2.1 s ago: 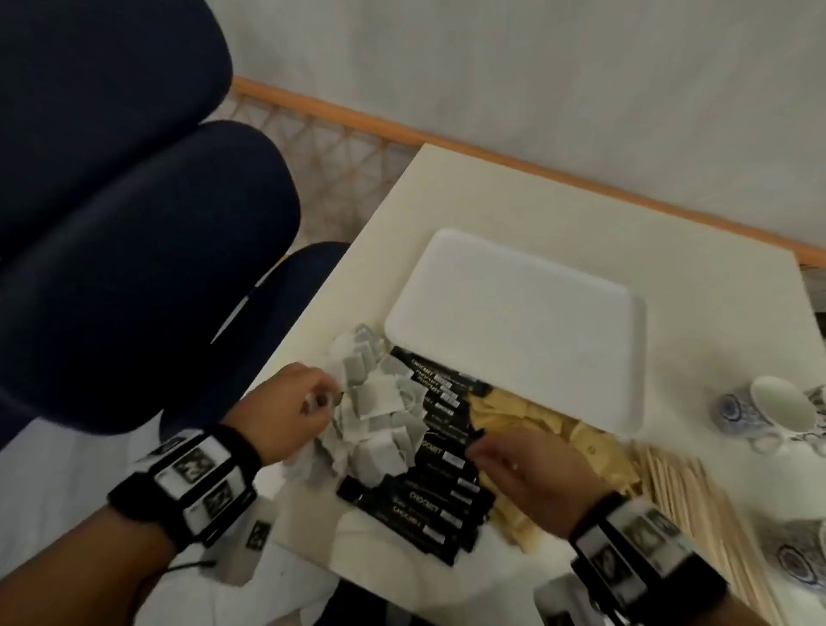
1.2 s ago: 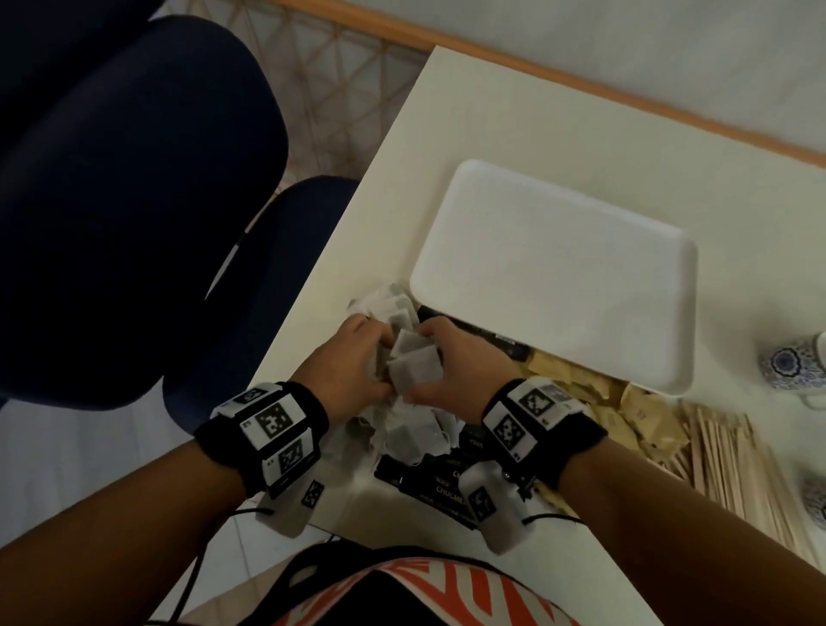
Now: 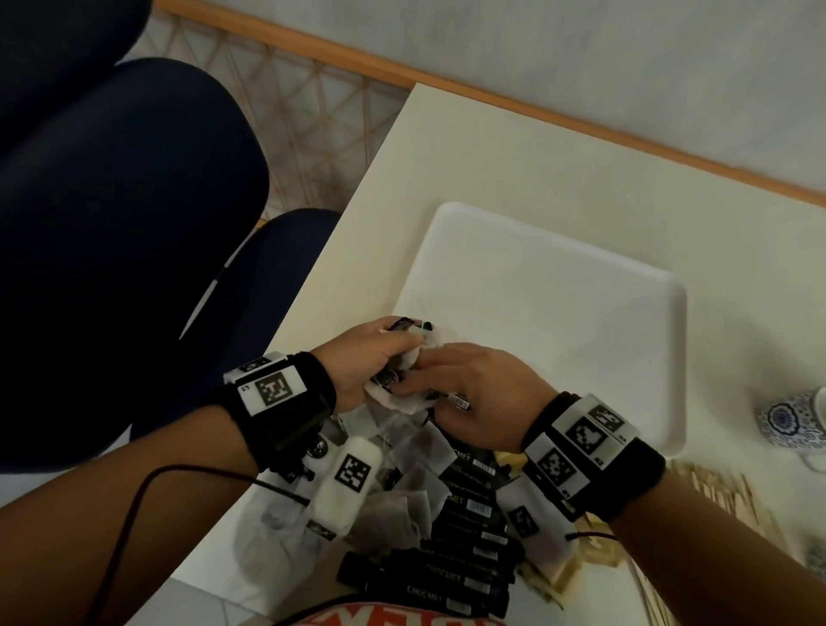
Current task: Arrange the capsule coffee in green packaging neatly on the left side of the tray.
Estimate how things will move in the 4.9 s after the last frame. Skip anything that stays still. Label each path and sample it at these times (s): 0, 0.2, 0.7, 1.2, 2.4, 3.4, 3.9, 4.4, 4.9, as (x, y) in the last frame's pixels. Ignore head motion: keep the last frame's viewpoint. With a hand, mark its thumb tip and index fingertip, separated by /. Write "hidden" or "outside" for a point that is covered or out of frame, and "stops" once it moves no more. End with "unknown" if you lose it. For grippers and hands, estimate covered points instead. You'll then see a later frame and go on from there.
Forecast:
bunch of white sachets with green tags: (404, 368) (404, 361) (415, 339) (430, 305) (416, 247) (442, 256) (443, 252) stops
white sachet with green tag: hidden hidden hidden (463, 276) (461, 226) (462, 191) stops
white sachet with green tag: hidden hidden hidden hidden hidden (451, 212) (473, 211) (491, 216) (488, 205)
left hand: (426, 339)/(430, 352) (419, 346)/(427, 334) (419, 326)/(425, 302) (454, 302)/(452, 287) (426, 238)/(426, 231) (440, 245)/(458, 225) (438, 245)/(448, 215) (435, 253)/(450, 223) (439, 245)/(449, 216)
right hand: (438, 400)/(392, 391) (462, 375)/(419, 368) (428, 358)/(434, 332) (479, 279)/(474, 273) (476, 220)/(465, 212) (460, 248)/(444, 214) (486, 212)/(475, 208) (500, 216)/(481, 192) (504, 193)/(489, 174)

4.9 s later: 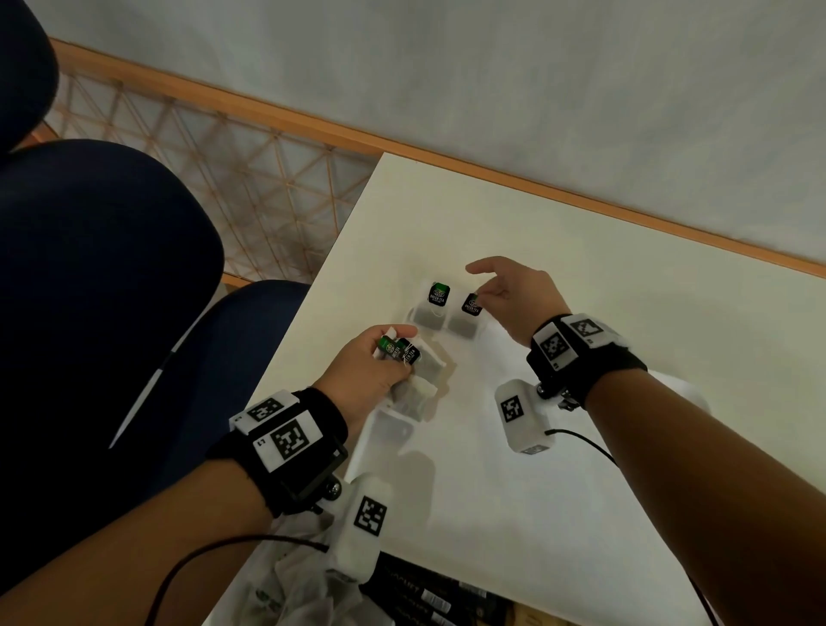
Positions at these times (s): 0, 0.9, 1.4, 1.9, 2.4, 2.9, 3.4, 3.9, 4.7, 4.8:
bunch of white sachets with green tags: (412, 374) (407, 359) (378, 338) (390, 348) (376, 344) (357, 327) (378, 337) (387, 352) stops
white sachet with green tag: hidden (435, 361) (457, 363) (420, 352) (425, 344) (419, 322) (425, 311) stops
white sachet with green tag: hidden hidden hidden hidden (385, 347) (367, 328) (390, 337) (435, 345) (470, 316) (463, 325)
left hand: (408, 368)/(420, 332) (417, 360)/(427, 323) (387, 347)/(389, 319) (416, 361)/(417, 329) (386, 350)/(388, 323) (367, 324)/(369, 306) (385, 334)/(390, 313) (397, 345)/(404, 323) (394, 348)/(407, 327) (396, 347)/(409, 328)
right hand: (485, 293)/(468, 269) (408, 388)/(437, 322) (456, 354)/(447, 342) (419, 356)/(419, 350) (439, 330)/(435, 328) (436, 300)/(422, 296) (438, 286)/(428, 276) (440, 337)/(427, 322) (468, 314)/(474, 309) (456, 325)/(470, 319)

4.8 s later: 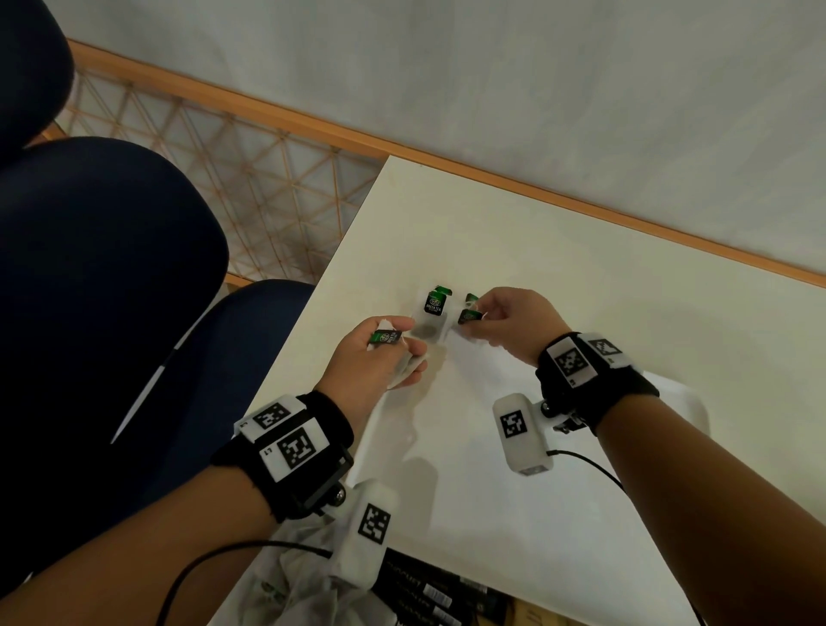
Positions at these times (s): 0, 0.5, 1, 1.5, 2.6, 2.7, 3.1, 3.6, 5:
bunch of white sachets with green tags: (396, 354) (407, 360) (430, 379) (429, 396) hidden hidden hidden hidden hidden
white sachet with green tag: (386, 339) (393, 339) (420, 360) (419, 371) (428, 329) (423, 336) (427, 324) stops
white sachet with green tag: hidden hidden hidden hidden (423, 407) (417, 412) (413, 405) (433, 382) (458, 341)
left hand: (402, 345)/(415, 327) (405, 336)/(422, 328) (438, 369)/(450, 341) (448, 385)/(440, 325) (416, 411)/(437, 381) (403, 409)/(433, 384) (404, 404)/(432, 369) (420, 383)/(413, 325) (407, 361)/(420, 344)
right hand: (460, 325)/(474, 320) (470, 318)/(485, 309) (425, 329)/(418, 334) (419, 359)/(404, 341) (438, 328)/(423, 313) (431, 329)/(412, 313) (439, 300)/(425, 288) (428, 392)/(410, 367) (469, 331)/(458, 326)

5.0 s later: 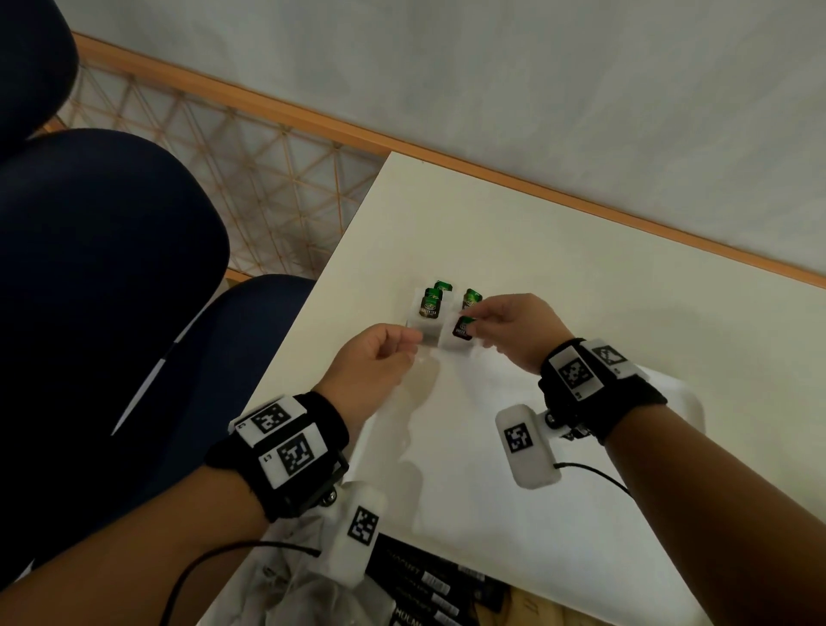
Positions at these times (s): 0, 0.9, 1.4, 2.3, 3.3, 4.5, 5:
white sachet with green tag: (458, 334) (469, 314) stops
bunch of white sachets with green tags: hidden (319, 584) (321, 579) (313, 600) (330, 598) (373, 500) (338, 469)
left hand: (408, 353)/(421, 336) (344, 528)/(346, 516) outside/(318, 495) (312, 551)/(325, 533) (333, 575)/(351, 556) (391, 521)/(402, 490) (355, 484)/(363, 471)
right hand: (469, 324)/(459, 319) (390, 601)/(373, 585) outside/(347, 558) outside/(350, 608) (336, 621)/(334, 559) (368, 580)/(401, 481) outside/(398, 558)

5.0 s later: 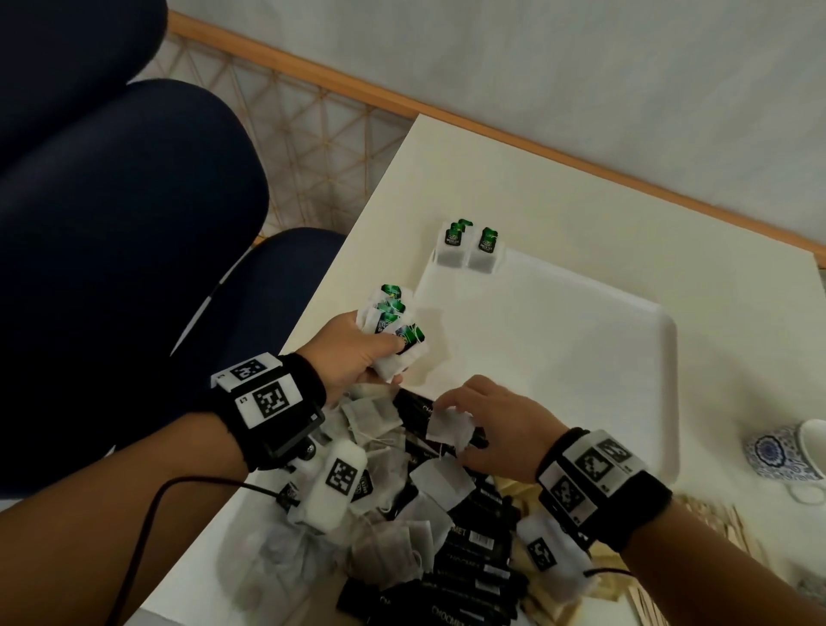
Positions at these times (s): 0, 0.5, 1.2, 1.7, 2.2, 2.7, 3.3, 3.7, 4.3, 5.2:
bunch of white sachets with green tags: (392, 330) (402, 333) (407, 331) (421, 322) (416, 313) (385, 277) (402, 272) (415, 274) stops
white sachet with green tag: (449, 428) (451, 442) (465, 441) (449, 353) (445, 312) (448, 277) (453, 247) (453, 235) stops
white sachet with green tag: hidden hidden hidden hidden hidden hidden (428, 256) (443, 259) (449, 261) (486, 248)
left hand: (404, 344)/(409, 336) (413, 347)/(417, 339) (416, 344)/(422, 337) (452, 326)/(454, 334) (431, 305)/(440, 313) (401, 279)/(402, 267) (412, 275)/(413, 264) (429, 277)/(429, 263) (430, 286)/(428, 271) (425, 292)/(430, 271)
right hand: (455, 451)/(432, 407) (469, 440)/(420, 418) (455, 433)/(444, 419) (451, 336)/(459, 328) (459, 320)/(454, 317) (461, 265)/(456, 267) (467, 235)/(461, 234) (447, 249)/(445, 252) (460, 268)/(454, 267) (493, 244)/(488, 241)

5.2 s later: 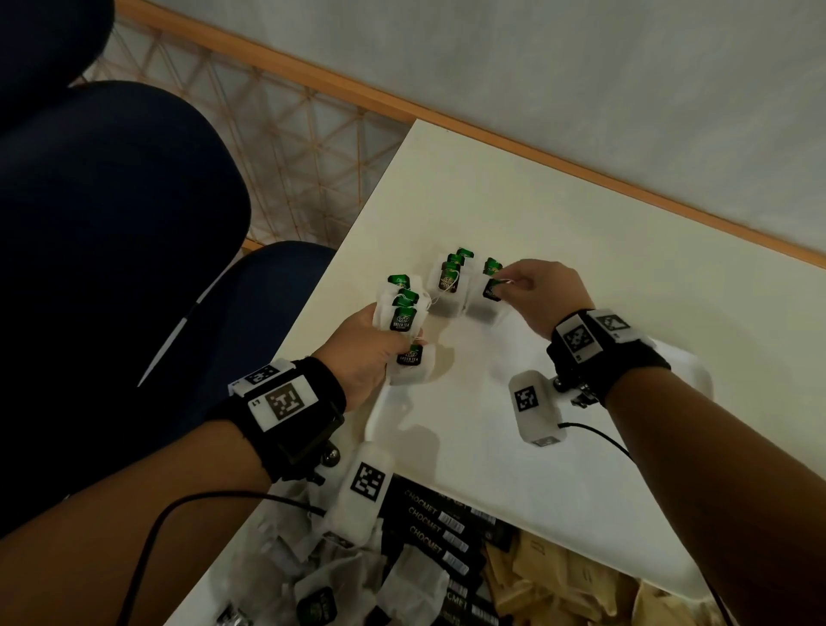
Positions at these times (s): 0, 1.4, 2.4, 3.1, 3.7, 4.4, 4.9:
bunch of white sachets with green tags: (404, 323) (401, 318) (375, 298) (389, 299) (403, 301) (422, 332) (384, 325)
white sachet with green tag: (409, 360) (415, 345) (441, 317) (442, 296) stops
white sachet with green tag: hidden hidden (387, 312) (416, 332) (473, 332) (483, 307) (491, 287)
white sachet with green tag: hidden hidden hidden hidden hidden (425, 307) (428, 341)
left hand: (413, 346)/(420, 318) (416, 329)/(418, 317) (376, 298)/(386, 291) (414, 314)/(416, 303) (402, 302)/(414, 303) (428, 338)/(437, 312) (379, 318)/(377, 291)
right hand: (497, 283)/(491, 278) (489, 292)/(493, 273) (446, 307)/(446, 307) (418, 306)/(427, 324) (489, 316)/(480, 313) (446, 290)/(440, 289) (437, 329)/(433, 329)

